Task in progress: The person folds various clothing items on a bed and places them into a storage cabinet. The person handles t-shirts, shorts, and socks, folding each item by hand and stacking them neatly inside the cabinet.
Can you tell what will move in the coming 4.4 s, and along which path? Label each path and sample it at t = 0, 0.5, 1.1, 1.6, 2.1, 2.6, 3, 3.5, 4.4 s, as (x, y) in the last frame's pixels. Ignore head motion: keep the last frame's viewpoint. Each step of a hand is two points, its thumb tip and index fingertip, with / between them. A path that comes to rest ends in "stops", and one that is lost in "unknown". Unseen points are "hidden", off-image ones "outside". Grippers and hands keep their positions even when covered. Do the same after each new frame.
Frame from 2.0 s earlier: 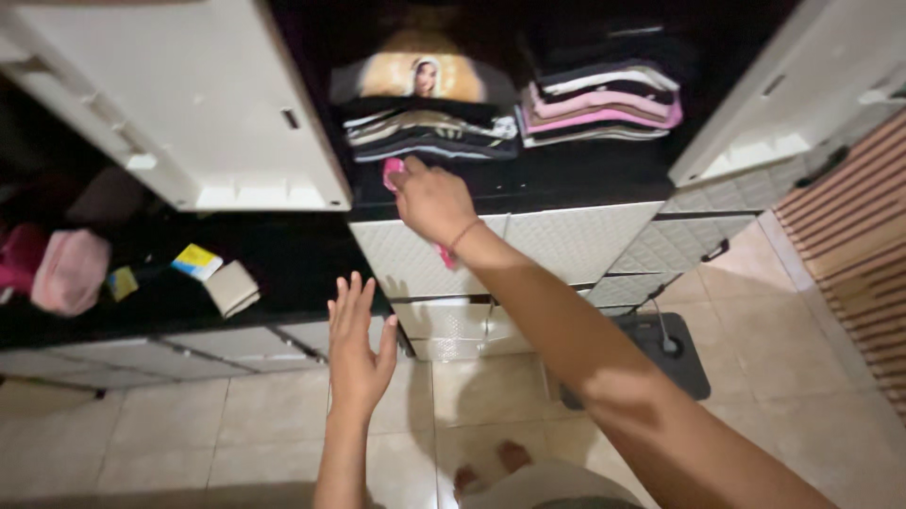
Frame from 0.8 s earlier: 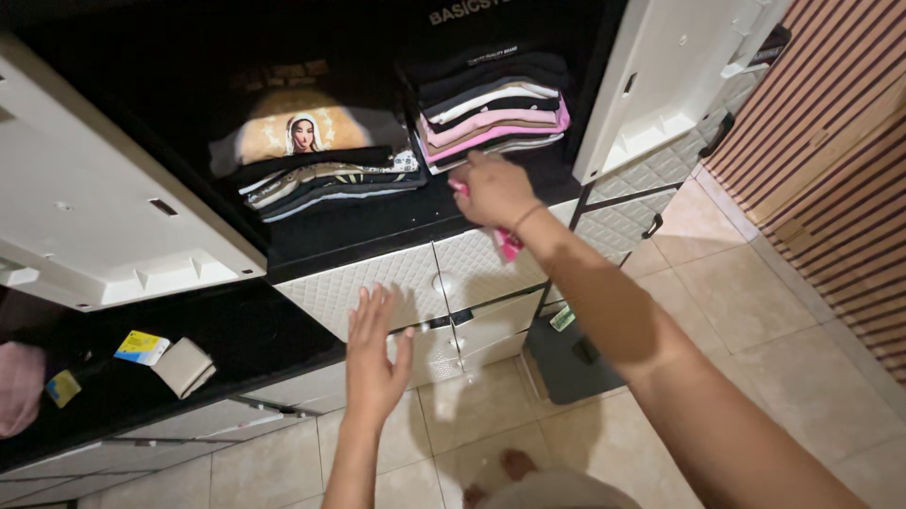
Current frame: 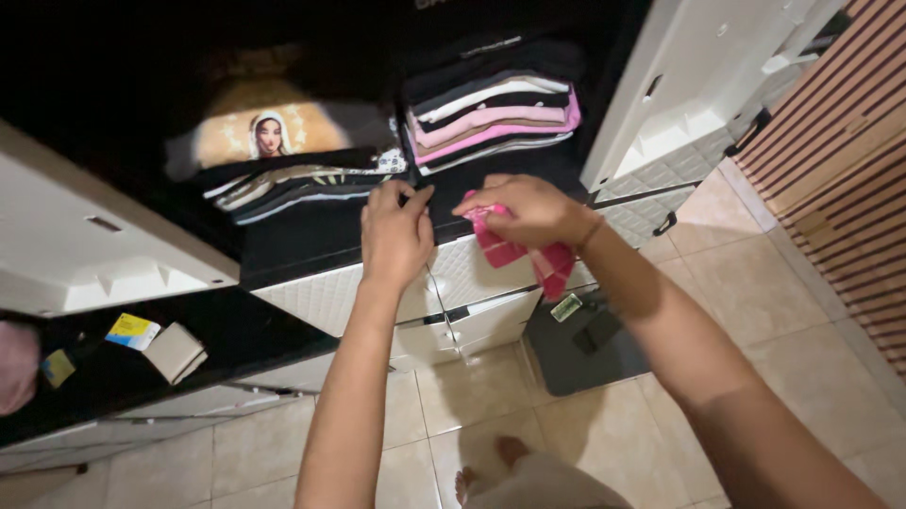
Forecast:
pink checked cloth: (517, 247) (518, 249) (468, 267) (340, 293) (323, 409) outside outside outside outside
left hand: (422, 214)/(430, 187) (421, 225)/(426, 219) (308, 337)/(310, 331) (246, 445)/(248, 435) outside outside outside outside outside
right hand: (491, 215)/(462, 210) (489, 224)/(456, 204) (416, 253)/(399, 248) (290, 281)/(272, 284) (250, 448)/(225, 447) outside outside outside outside

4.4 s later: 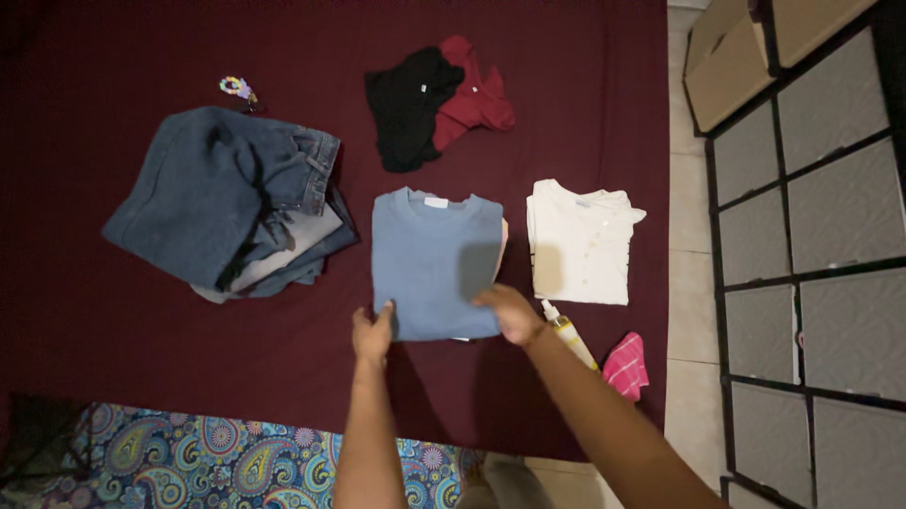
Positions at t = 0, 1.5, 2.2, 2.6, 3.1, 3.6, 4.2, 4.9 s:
folded blue t-shirt: (437, 266) (470, 333) (554, 412) outside outside outside hidden hidden
left hand: (388, 304)/(364, 308) (413, 356)/(416, 299) (449, 398)/(475, 314) outside/(699, 495) outside outside outside unknown
right hand: (478, 300)/(470, 294) (517, 329)/(518, 290) (628, 432)/(631, 354) outside outside outside outside unknown

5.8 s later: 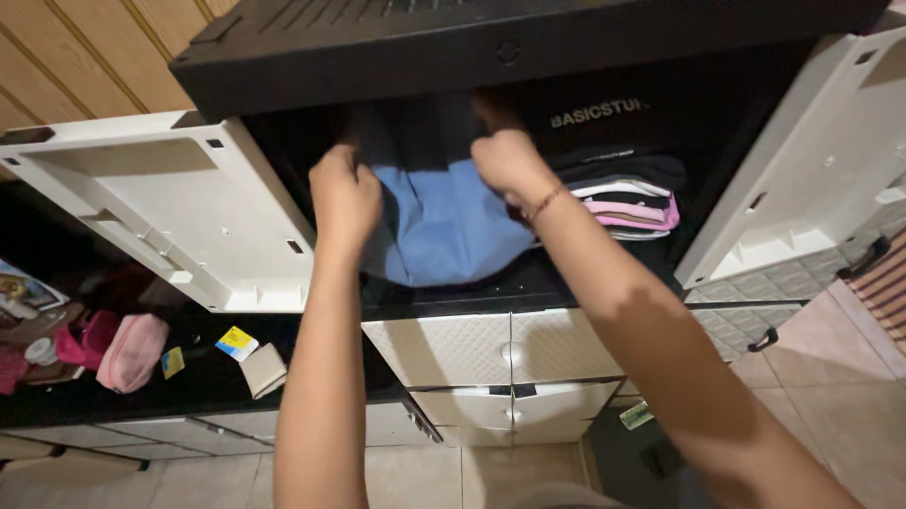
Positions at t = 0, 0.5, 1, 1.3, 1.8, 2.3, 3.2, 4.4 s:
folded blue t-shirt: (436, 205) (437, 190) (409, 178) (410, 183) (414, 181) (422, 188) (420, 183) (418, 179)
left hand: (357, 165)/(357, 153) (364, 126)/(360, 108) (379, 240)/(393, 194) (398, 248)/(381, 206) (446, 229)/(423, 182) (452, 226)/(431, 181) (427, 238)/(356, 206) (425, 244)/(379, 205)
right hand: (477, 140)/(473, 109) (466, 116)/(464, 89) (429, 208)/(400, 167) (419, 198)/(397, 162) (431, 188)/(429, 154) (457, 133)/(467, 116) (370, 210)/(351, 185) (432, 241)/(411, 205)

